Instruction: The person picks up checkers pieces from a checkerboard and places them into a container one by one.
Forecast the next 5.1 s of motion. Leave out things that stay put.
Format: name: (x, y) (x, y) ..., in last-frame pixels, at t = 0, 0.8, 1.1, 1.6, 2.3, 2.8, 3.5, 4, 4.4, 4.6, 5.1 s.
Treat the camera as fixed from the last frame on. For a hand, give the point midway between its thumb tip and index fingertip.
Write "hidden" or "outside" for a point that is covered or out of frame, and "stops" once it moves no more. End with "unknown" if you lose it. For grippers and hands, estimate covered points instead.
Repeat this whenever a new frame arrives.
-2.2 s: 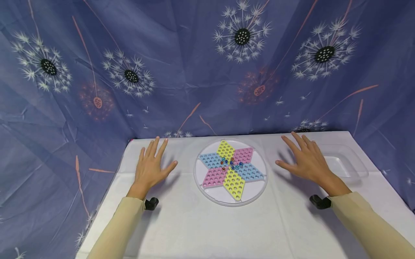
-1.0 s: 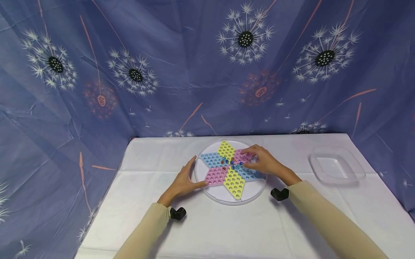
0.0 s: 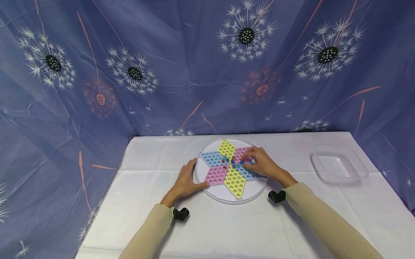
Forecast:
dark blue glass marble: (242, 163) (245, 152) (246, 151) (266, 145) (307, 142) (320, 148) (311, 152) hidden hidden hidden hidden
right hand: (246, 164) (249, 154) (251, 153) (270, 146) (312, 143) (325, 149) (315, 155) (314, 155) (314, 155) (315, 154) (310, 145)

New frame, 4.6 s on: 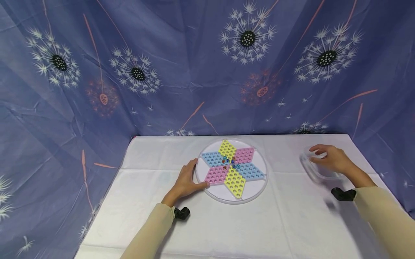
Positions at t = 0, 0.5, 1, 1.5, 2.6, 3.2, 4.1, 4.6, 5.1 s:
light blue glass marble: (238, 166) (238, 166) (238, 166) (238, 166) (238, 166) (238, 166) (238, 165) (238, 166) (239, 158)
right hand: (314, 155) (309, 146) (300, 139) (279, 139) (244, 156) (242, 166) (242, 168) (242, 167) (243, 159)

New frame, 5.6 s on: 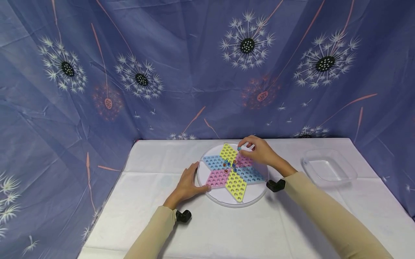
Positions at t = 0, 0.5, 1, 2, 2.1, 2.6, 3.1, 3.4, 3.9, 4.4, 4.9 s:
light blue glass marble: (239, 148) (239, 147) (247, 145) (297, 145) (303, 145) (315, 148) (315, 152) (314, 156) (313, 161) hidden hidden
right hand: (243, 150) (243, 149) (252, 147) (302, 146) (307, 146) (320, 150) (319, 153) (318, 157) (316, 162) stops

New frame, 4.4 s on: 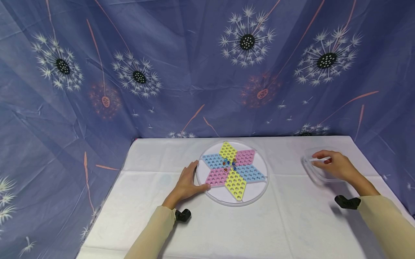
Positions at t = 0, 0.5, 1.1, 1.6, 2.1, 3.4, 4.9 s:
right hand: (317, 160) (316, 159) (316, 155) (311, 147) (298, 143) (249, 151) (238, 162)

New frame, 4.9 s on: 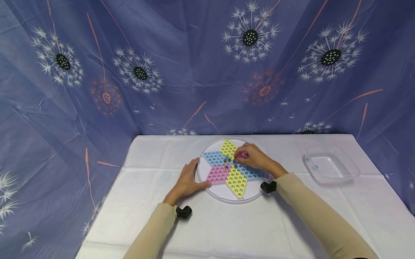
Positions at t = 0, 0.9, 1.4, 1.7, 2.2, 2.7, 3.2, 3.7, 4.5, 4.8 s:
red glass marble: (235, 158) (236, 158) (236, 156) (237, 153) (241, 150) (259, 146) (281, 144) (305, 145) (317, 152) (315, 156)
right hand: (239, 160) (239, 160) (240, 156) (241, 155) (246, 152) (262, 148) (285, 146) (308, 146) (320, 152) (318, 157)

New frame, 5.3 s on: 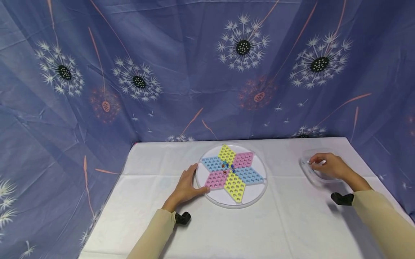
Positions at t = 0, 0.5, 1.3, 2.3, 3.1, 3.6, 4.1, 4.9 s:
right hand: (315, 165) (313, 163) (312, 158) (309, 149) (293, 146) (278, 144) (262, 145) (242, 153)

